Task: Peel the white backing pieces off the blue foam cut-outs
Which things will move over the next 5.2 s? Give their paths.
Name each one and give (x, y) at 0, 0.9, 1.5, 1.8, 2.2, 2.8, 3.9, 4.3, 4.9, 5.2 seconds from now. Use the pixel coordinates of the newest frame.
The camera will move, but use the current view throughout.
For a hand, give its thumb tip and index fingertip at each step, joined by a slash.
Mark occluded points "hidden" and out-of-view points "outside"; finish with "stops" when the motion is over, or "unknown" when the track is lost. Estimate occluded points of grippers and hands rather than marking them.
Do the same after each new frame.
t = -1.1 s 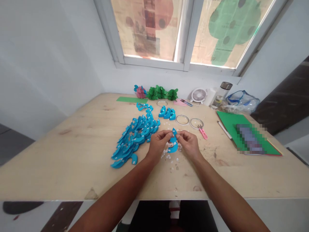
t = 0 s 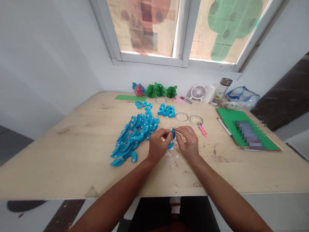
right hand: (178, 134)/(173, 130) (176, 136)/(173, 134) (175, 135)/(174, 134) (175, 134)/(176, 135) (175, 134)/(175, 134) (179, 133)/(175, 130) (176, 134)/(173, 133) (177, 134)/(174, 135) stops

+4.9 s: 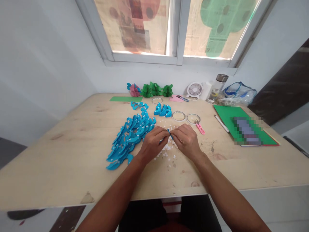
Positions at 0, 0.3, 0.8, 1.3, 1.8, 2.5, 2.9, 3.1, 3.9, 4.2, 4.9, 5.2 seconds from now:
curved blue foam cut-out: (169, 133) (170, 134) (167, 135) (166, 137) (169, 140) (170, 141) (168, 138) (170, 137) (168, 132) stops
left hand: (167, 136)/(171, 138) (168, 137)/(171, 138) (167, 133)/(167, 135) (169, 134)/(169, 135) (171, 136)/(171, 138) (172, 138)/(172, 140) (170, 134)/(169, 135) (170, 134)/(171, 134) (167, 132)/(168, 134) (167, 132)/(168, 134) (167, 132)/(168, 132) (167, 133)/(168, 132)
right hand: (172, 135)/(170, 136) (173, 134)/(171, 136) (177, 131)/(176, 135) (169, 136)/(167, 132) (172, 132)/(172, 133) (173, 131)/(173, 133) (171, 133)/(172, 135) (172, 132)/(174, 133) (171, 134)/(170, 135) (170, 136)/(171, 137) stops

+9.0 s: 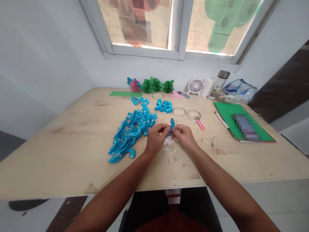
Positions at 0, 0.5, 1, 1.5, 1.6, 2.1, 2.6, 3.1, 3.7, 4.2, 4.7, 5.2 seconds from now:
left hand: (169, 129)/(171, 128) (169, 129)/(171, 128) (169, 128)/(170, 127) (170, 129)/(171, 128) (169, 129)/(171, 128) (170, 129)/(172, 128) (167, 125)/(167, 127) (168, 126)/(168, 129) (169, 127)/(168, 127) (165, 125)/(164, 125) (166, 125)/(164, 125) (168, 127)/(168, 127)
right hand: (172, 130)/(172, 133) (172, 133)/(172, 134) (172, 131)/(171, 133) (173, 131)/(172, 132) (173, 130)/(172, 132) (173, 131)/(173, 132) (173, 130)/(173, 133) (177, 126)/(175, 129) (171, 131)/(172, 129) (173, 130)/(170, 129) (173, 133)/(170, 124) (172, 131)/(169, 129)

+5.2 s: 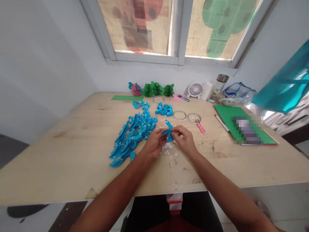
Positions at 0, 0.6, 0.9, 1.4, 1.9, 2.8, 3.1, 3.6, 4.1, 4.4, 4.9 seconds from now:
right hand: (172, 134)/(169, 132) (172, 134)/(170, 133) (171, 134)/(170, 133) (173, 131)/(173, 130) (174, 131)/(174, 129) (176, 130)/(173, 131) (175, 133)/(173, 130) (174, 133)/(173, 130) (173, 134)/(173, 124) (173, 134)/(173, 129) (173, 133)/(170, 133)

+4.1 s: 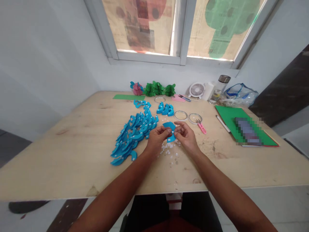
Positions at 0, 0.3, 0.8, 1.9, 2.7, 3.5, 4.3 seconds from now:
right hand: (174, 133)/(175, 124) (174, 133)/(175, 128) (175, 133)/(171, 132) stops

